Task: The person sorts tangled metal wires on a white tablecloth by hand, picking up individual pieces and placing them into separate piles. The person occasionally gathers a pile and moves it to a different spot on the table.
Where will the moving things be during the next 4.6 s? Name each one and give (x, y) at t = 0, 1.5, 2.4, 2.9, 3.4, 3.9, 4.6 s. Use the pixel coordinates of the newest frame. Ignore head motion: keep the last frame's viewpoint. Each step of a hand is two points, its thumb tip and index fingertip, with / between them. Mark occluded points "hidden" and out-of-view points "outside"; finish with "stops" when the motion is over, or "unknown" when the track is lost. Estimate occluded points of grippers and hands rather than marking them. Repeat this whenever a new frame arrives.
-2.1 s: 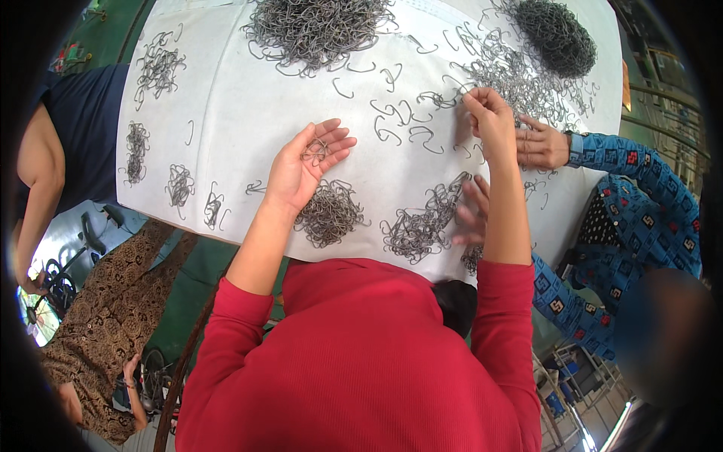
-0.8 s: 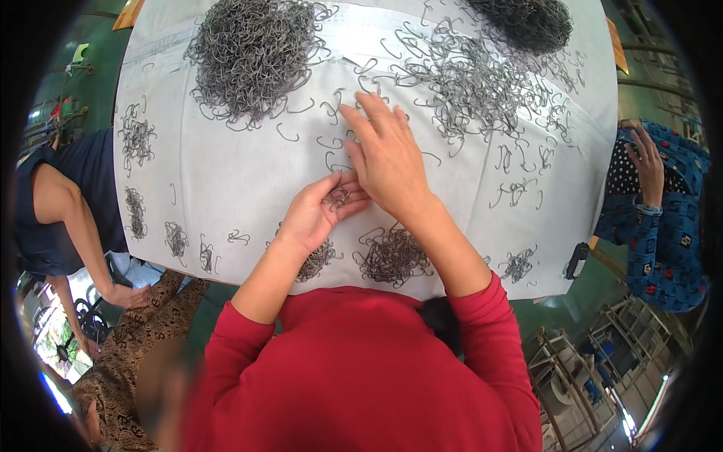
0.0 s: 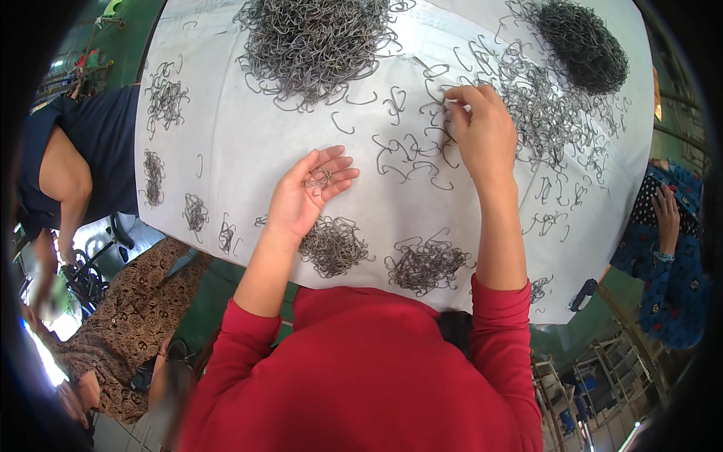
handful of metal wire hooks: (319, 180) (339, 170) (354, 169) stops
single metal wire hook: hidden hidden (489, 76) (442, 235) hidden hidden hidden
left hand: (313, 152)/(341, 152) (333, 143)/(362, 143) (348, 142)/(376, 146) (348, 141)/(373, 145) stops
right hand: (455, 106)/(453, 102) (384, 110)/(390, 112) (492, 77)/(502, 80) (450, 222)/(456, 215) (482, 157)/(498, 134) (451, 183)/(454, 159) (488, 154)/(481, 133)

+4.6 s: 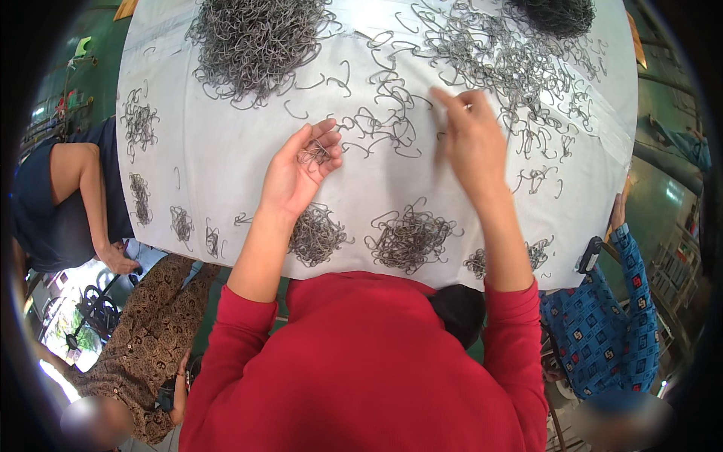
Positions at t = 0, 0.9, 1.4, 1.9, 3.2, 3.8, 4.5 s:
handful of metal wire hooks: (315, 153) (318, 152) (317, 151) (316, 151) (265, 174) stops
single metal wire hook: (409, 154) (409, 154) (406, 153) (387, 168) stops
left hand: (304, 127)/(331, 124) (307, 127)/(335, 123) (306, 126)/(335, 123) (305, 127)/(333, 123) (250, 150)/(272, 142) stops
right hand: (455, 114)/(442, 93) (454, 105)/(440, 91) (433, 178)/(423, 157) (423, 135)/(427, 128) (380, 107)/(397, 66) (352, 140)/(358, 97) (378, 66)/(384, 64)

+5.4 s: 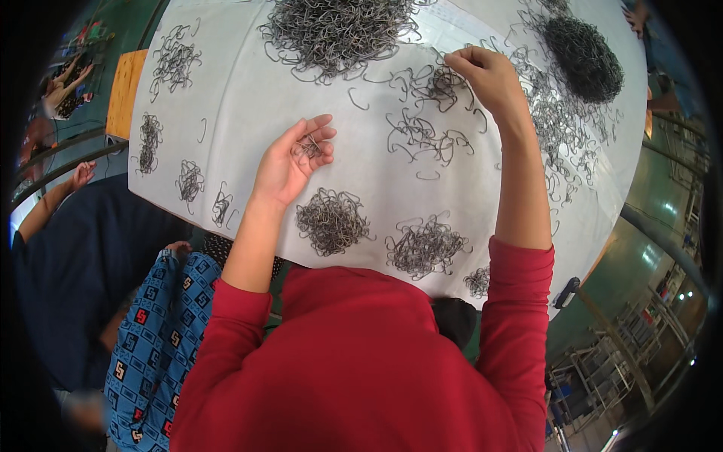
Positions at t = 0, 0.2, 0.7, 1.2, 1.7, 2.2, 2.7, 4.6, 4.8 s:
single metal wire hook: (442, 56) (457, 124) hidden hidden hidden hidden hidden hidden hidden
right hand: (448, 60)/(452, 65) (461, 125)/(462, 127) (445, 139)/(448, 118) (410, 116)/(419, 86) (465, 111)/(466, 108) (431, 110)/(440, 114) (450, 112)/(453, 108) (402, 105)/(420, 75) (442, 114)/(468, 89)

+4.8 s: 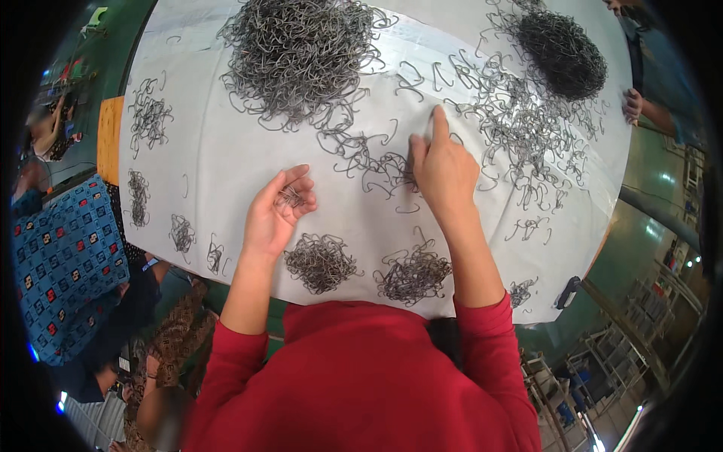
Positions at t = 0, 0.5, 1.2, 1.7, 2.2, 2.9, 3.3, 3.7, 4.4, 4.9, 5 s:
handful of metal wire hooks: (291, 198) (287, 195) (289, 185) (379, 186) (288, 200) (296, 195) (296, 195) (296, 197) (338, 197) stops
single metal wire hook: hidden hidden hidden hidden hidden hidden hidden hidden (404, 93) (450, 81) (454, 77)
left hand: (280, 173)/(304, 169) (273, 174)/(299, 168) (278, 162)/(298, 157) (368, 161)/(392, 163) (275, 178)/(293, 174) (283, 172)/(305, 168) (284, 172)/(306, 168) (285, 174)/(310, 169) (330, 171)/(356, 172) (324, 174)/(353, 175) (325, 173)/(353, 175)
right hand: (416, 141)/(441, 111) (462, 109)/(464, 114) (454, 116)/(460, 111) (412, 183)/(422, 167) (412, 118)/(440, 87) (370, 141)/(394, 97) (395, 124)/(423, 87) (468, 94)/(471, 90) (412, 94)/(418, 91) (467, 87)/(466, 82) (467, 88)/(466, 82)

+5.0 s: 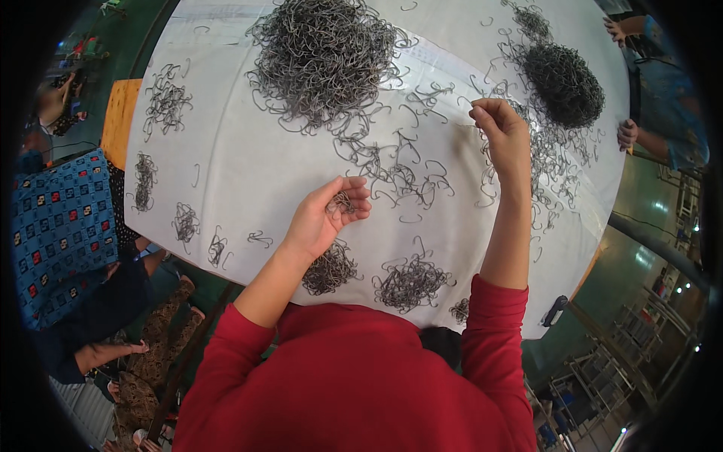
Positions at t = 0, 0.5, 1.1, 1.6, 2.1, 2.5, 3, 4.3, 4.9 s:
handful of metal wire hooks: (341, 202) (341, 201) (339, 199) (338, 198) (334, 208) (322, 213) (327, 214) (305, 205) (301, 205)
single metal wire hook: (464, 101) (462, 143) (468, 147) (468, 147) (468, 147) (468, 147) (468, 147) hidden hidden
left hand: (336, 179)/(362, 183) (337, 178)/(361, 182) (336, 176)/(359, 175) (335, 175)/(357, 175) (331, 186)/(353, 186) (320, 190)/(342, 190) (323, 189)/(347, 190) (296, 182)/(320, 182) (292, 182)/(316, 182)
right hand: (474, 111)/(474, 106) (479, 142)/(476, 136) (487, 143)/(489, 140) (476, 194)/(474, 203) (416, 151)/(425, 149) (449, 203)/(451, 202) (403, 137)/(411, 134) (431, 134)/(424, 140) (449, 171)/(469, 142)

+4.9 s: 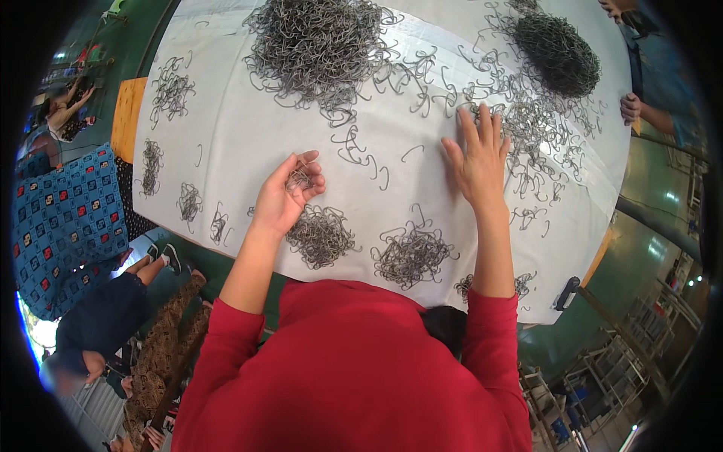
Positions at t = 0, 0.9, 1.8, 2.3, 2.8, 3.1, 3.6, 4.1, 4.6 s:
handful of metal wire hooks: (299, 179) (300, 178) (303, 179) (298, 180) (296, 183) (321, 175) (367, 161) (341, 148) (326, 160)
single metal wire hook: hidden hidden hidden hidden hidden (448, 90) (419, 123) hidden hidden
right hand: (445, 141)/(464, 111) (443, 107)/(450, 85) (383, 162)/(391, 126) (398, 121)/(425, 86) (450, 113)/(454, 108) (452, 92)/(459, 92) (420, 131)/(428, 121) (438, 103)/(472, 81) (463, 99)/(468, 97)

